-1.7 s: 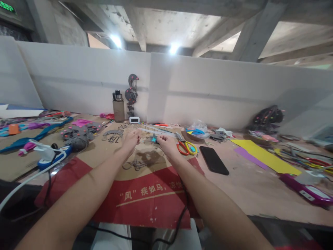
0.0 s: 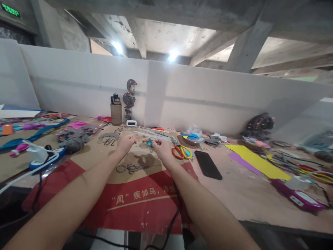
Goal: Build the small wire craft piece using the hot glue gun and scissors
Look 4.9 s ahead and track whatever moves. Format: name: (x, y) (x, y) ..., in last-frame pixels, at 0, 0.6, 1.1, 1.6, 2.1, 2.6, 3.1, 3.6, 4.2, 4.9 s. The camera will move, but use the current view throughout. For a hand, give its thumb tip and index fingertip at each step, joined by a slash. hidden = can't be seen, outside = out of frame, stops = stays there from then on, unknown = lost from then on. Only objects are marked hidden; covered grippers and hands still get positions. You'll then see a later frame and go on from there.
left hand: (134, 140)/(136, 143) (140, 140)/(145, 141) (146, 146)/(147, 147) (145, 146)/(145, 147) (146, 142)/(144, 144) (148, 143)/(145, 143) (148, 144)/(145, 144) (150, 145)/(148, 143) (152, 146)/(152, 145) (152, 147)/(152, 147)

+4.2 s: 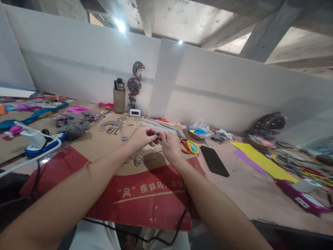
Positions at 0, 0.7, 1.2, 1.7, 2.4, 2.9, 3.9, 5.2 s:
left hand: (159, 137)/(159, 136) (159, 138)/(159, 138) (157, 138)/(159, 138) (155, 133)/(154, 134) (157, 133)/(155, 134) (157, 134)/(157, 135) (154, 133)/(155, 135) (154, 127)/(155, 132)

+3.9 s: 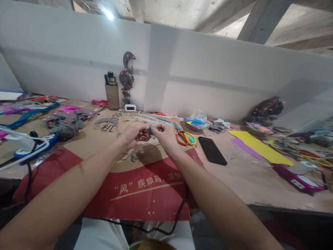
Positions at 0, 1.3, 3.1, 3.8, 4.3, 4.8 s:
small teal craft piece: (150, 131) (151, 129) (100, 105) (136, 115) stops
gray yarn strand: (134, 155) (134, 154) (142, 142) (141, 180) stops
blue hot glue gun: hidden hidden (158, 130) (162, 132) (162, 113) (157, 116)
left hand: (149, 128)/(150, 130) (148, 121)/(150, 126) (101, 105)/(100, 106) (135, 114)/(133, 115) stops
right hand: (152, 128)/(154, 131) (154, 127)/(154, 130) (160, 152)/(155, 156) (161, 138)/(164, 137) (157, 126)/(158, 117) (153, 125)/(153, 118)

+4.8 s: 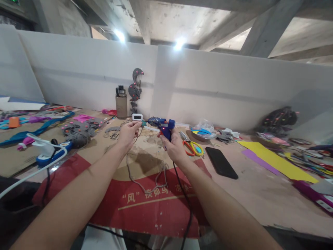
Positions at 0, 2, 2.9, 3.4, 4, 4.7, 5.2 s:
small teal craft piece: (144, 124) (146, 124) (157, 133) (157, 135) (160, 137) (157, 139) (157, 139)
gray yarn strand: (148, 189) (149, 189) (157, 184) (156, 184) stops
blue hot glue gun: (165, 126) (168, 134) hidden hidden hidden hidden hidden
left hand: (144, 122)/(142, 124) (146, 124)/(143, 125) (156, 131)/(155, 132) (158, 133)/(158, 134) (157, 135)/(158, 135) (157, 138)/(157, 138) (158, 138)/(156, 139)
right hand: (161, 135)/(160, 128) (165, 138)/(169, 139) (160, 132)/(161, 133) (160, 133)/(158, 133) (162, 136)/(163, 137) (159, 137)/(159, 139) (159, 138)/(159, 139)

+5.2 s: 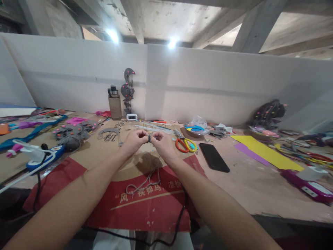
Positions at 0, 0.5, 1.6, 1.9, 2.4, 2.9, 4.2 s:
small teal craft piece: (149, 138) (150, 137) (141, 131) (138, 129) stops
blue hot glue gun: hidden hidden (163, 137) (165, 120) (156, 125) (154, 126) (153, 128)
left hand: (150, 138)/(149, 139) (151, 136)/(149, 137) (143, 129)/(141, 130) (139, 127)/(137, 129) stops
right hand: (150, 137)/(151, 139) (152, 136)/(152, 137) (164, 140)/(165, 140) (161, 132)/(162, 125) (152, 134)/(152, 132) stops

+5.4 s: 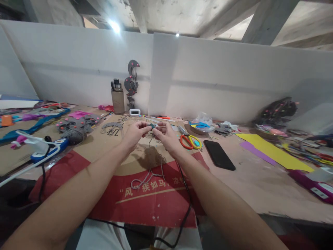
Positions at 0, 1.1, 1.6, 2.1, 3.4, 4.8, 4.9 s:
small teal craft piece: (153, 127) (153, 136) (153, 135) (153, 132) (150, 128) (155, 131) (156, 131)
left hand: (152, 127)/(150, 127) (154, 131)/(152, 132) (153, 132)/(150, 131) (152, 131)/(151, 130) (150, 128)/(149, 127) (158, 135)/(156, 134) (159, 134)/(156, 135)
right hand: (154, 128)/(158, 125) (154, 134)/(151, 131) (157, 132)/(156, 133) (160, 130)/(160, 134) (157, 132)/(157, 132) (161, 124)/(159, 136) (161, 124)/(159, 136)

